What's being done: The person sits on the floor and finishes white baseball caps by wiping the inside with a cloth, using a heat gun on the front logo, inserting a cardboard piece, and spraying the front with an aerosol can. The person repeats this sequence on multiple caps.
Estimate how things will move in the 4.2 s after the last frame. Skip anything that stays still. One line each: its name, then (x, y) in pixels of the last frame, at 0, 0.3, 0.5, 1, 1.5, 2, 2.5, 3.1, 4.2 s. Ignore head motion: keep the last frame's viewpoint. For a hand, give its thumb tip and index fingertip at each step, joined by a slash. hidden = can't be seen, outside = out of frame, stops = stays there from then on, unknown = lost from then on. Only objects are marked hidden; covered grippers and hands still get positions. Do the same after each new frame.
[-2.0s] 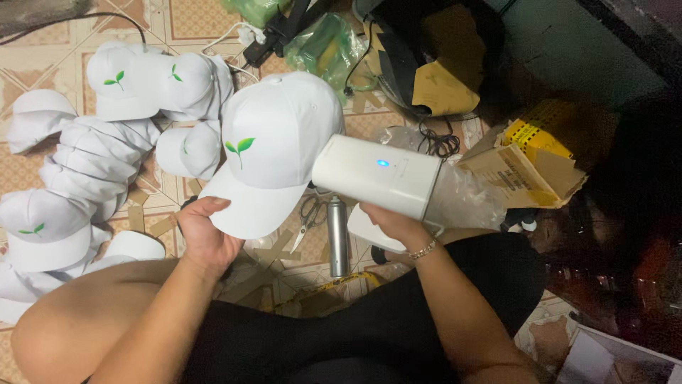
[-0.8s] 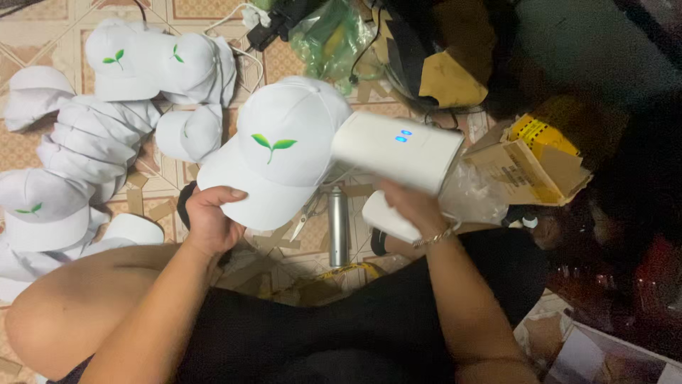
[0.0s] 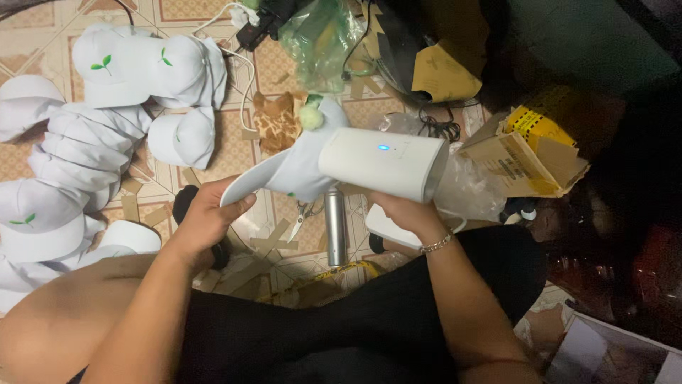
white baseball cap with green sprout logo: (293, 165) (292, 171) (295, 175) (296, 203) (297, 204) (284, 212) (276, 204) (274, 195) (283, 206)
white handheld heat gun (steamer): (384, 166) (382, 161) (385, 139) (368, 165) (384, 172) (405, 159) (412, 166) (398, 170) (399, 160)
brown giraffe-print cloth: (277, 121) (282, 124) (285, 130) (295, 153) (297, 155) (284, 156) (263, 139) (263, 133) (280, 146)
green striped watermelon plush: (311, 114) (313, 117) (317, 124) (321, 149) (324, 152) (309, 160) (284, 141) (283, 133) (301, 147)
left hand: (255, 198)/(261, 188) (256, 201)/(262, 189) (260, 205)/(268, 194) (265, 219)/(276, 206) (256, 222)/(265, 214) (221, 226)/(237, 213) (201, 219)/(216, 188) (204, 214)/(219, 182) (209, 218)/(224, 195)
right hand: (373, 185)/(373, 177) (378, 186)/(377, 170) (380, 180)/(377, 165) (369, 195)/(361, 178) (398, 205)/(394, 173) (414, 203)/(406, 177) (414, 197)/(412, 165) (403, 191)/(404, 181) (405, 199)/(404, 189)

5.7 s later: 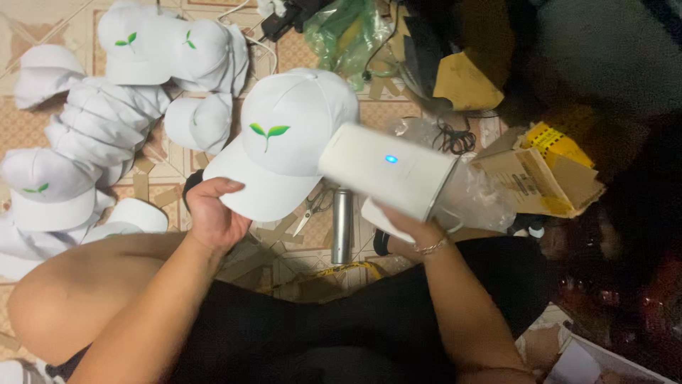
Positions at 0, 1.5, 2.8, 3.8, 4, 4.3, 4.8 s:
white baseball cap with green sprout logo: (282, 141) (230, 139) (406, 266) (328, 320) (330, 306) (370, 267) (355, 282)
white handheld heat gun (steamer): (389, 173) (324, 180) hidden (284, 256) (284, 256) (284, 256) hidden
green striped watermelon plush: hidden hidden (297, 248) (310, 328) (312, 340) (100, 373) outside
lime green cloth: hidden hidden hidden hidden hidden (316, 241) (315, 209)
navy and yellow cloth: hidden hidden hidden (352, 344) (342, 327) (364, 269) (344, 253)
left hand: (234, 182)/(259, 149) (224, 182)/(221, 156) outside outside outside outside/(191, 358) (315, 340)/(334, 311)
right hand: (375, 185)/(381, 166) (320, 199)/(328, 177) (449, 296)/(434, 266) (389, 311)/(381, 286) (387, 286)/(377, 274) (444, 261)/(433, 250) (352, 375)/(360, 383)

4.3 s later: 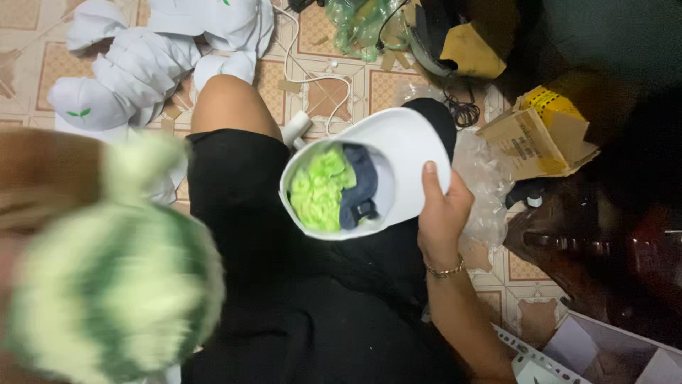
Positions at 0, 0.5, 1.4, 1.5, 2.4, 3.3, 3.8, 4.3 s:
white baseball cap with green sprout logo: (364, 174) (348, 166) (225, 32) (214, 11) (251, 118) (344, 156) (338, 202) (350, 212)
brown giraffe-print cloth: (48, 181) (201, 253) stops
green striped watermelon plush: (117, 277) (223, 315) stops
lime green cloth: (320, 187) (326, 162) (340, 110) stops
navy and yellow cloth: (360, 187) (343, 172) (313, 148) (313, 148) hidden hidden hidden hidden
brown cardboard strip: (403, 51) (403, 51) (403, 51) (403, 51) (378, 74) (429, 114) (324, 186) (345, 185)
left hand: (239, 258)/(205, 213) (311, 216)/(329, 199) (225, 70)/(220, 63) (213, 56)/(204, 51) (226, 134)/(217, 127) (310, 201)/(295, 179) (330, 198)/(307, 144) (340, 189)/(330, 174)
right hand: (430, 165)/(422, 161) (340, 245)/(346, 237) (310, 117)/(298, 125) (342, 96)/(334, 108) (372, 93)/(379, 91) (432, 116)/(416, 110) (363, 196)/(358, 182) (367, 190)/(367, 179)

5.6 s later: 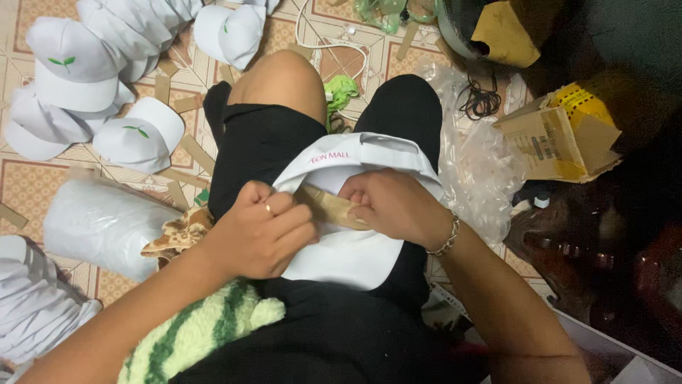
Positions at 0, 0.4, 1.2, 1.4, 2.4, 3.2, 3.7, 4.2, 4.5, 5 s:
white baseball cap with green sprout logo: (354, 213) (353, 210) (347, 195) (345, 201) (346, 177) (337, 201) (334, 205) (323, 188) (288, 175) (243, 133)
brown cardboard strip: (332, 207) (347, 224) (334, 211) (344, 220) (339, 193) (348, 199) (338, 207) hidden hidden hidden
left hand: (306, 241)/(305, 233) (319, 216)/(321, 195) (308, 200)/(264, 171) (320, 209)/(280, 169) (290, 178)/(276, 176) (290, 206)/(315, 188) (322, 233)/(320, 190) (360, 256)/(350, 186) (364, 290)/(294, 157) (126, 156)/(196, 103)
right hand: (357, 215)/(349, 202) (349, 261)/(347, 229) (340, 251)/(332, 223) (340, 248)/(334, 223) (383, 188)/(389, 174) (392, 193)/(381, 190) (368, 254)/(354, 210) (391, 196)/(393, 175) (371, 255)/(362, 163) (376, 58)/outside

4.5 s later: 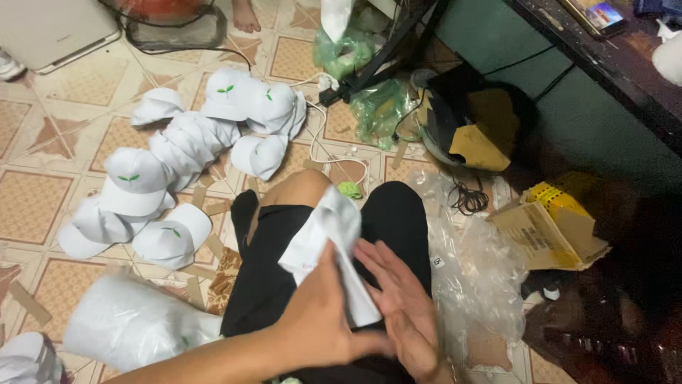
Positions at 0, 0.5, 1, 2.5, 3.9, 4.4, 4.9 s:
white baseball cap with green sprout logo: (328, 251) (296, 221) (306, 221) (269, 198) (288, 193) (291, 196) (284, 190)
silver aerosol can: hidden hidden hidden (366, 258) (379, 274) (382, 267) (342, 239)
left hand: (385, 347)/(332, 238) (220, 233)/(266, 201) (253, 236)/(286, 207) (251, 215)/(255, 201) (267, 204)/(282, 185) (261, 206)/(281, 179) (254, 211)/(274, 180)
right hand: (392, 305)/(382, 241) (390, 176)/(407, 133) (373, 204)/(353, 197) (358, 247)/(382, 245) (411, 236)/(391, 204) (390, 242)/(403, 200) (333, 239)/(346, 207)

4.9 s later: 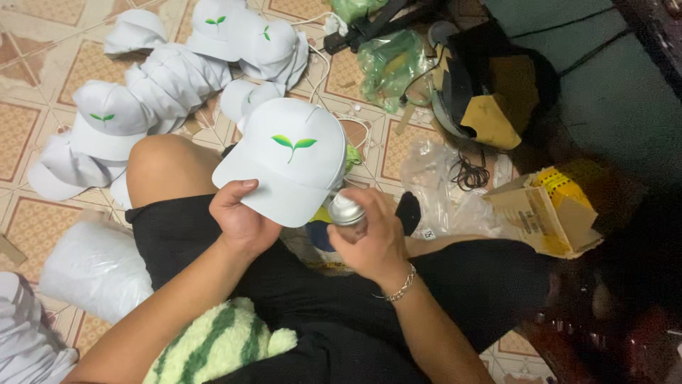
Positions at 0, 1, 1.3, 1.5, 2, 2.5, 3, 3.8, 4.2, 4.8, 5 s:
white baseball cap with green sprout logo: (285, 160) (281, 157) (301, 166) (297, 158) (294, 164) (288, 157) (296, 161) (289, 161) (278, 148) (319, 188) (322, 195)
silver aerosol can: (347, 219) (375, 190) (384, 196) (326, 208) (401, 205) (408, 247) (387, 223) (380, 208) (371, 226) (361, 247) (359, 250)
left hand: (249, 184)/(273, 149) (273, 209)/(286, 175) (290, 226)/(302, 208) (297, 228)/(305, 204) (286, 223)/(299, 203) (274, 207)/(287, 179) (290, 218)/(296, 211) (259, 191)/(279, 158) (262, 181)/(281, 159) (293, 201)/(310, 189) (295, 201)/(309, 190)
right hand: (338, 218)/(354, 183) (347, 188)/(365, 155) (348, 171)/(372, 133) (326, 200)/(339, 156) (391, 173)/(433, 140) (371, 175)/(403, 124) (350, 181)/(376, 138) (351, 192)/(371, 158) (366, 203)/(402, 176) (362, 213)/(380, 206) (367, 185)/(356, 186)

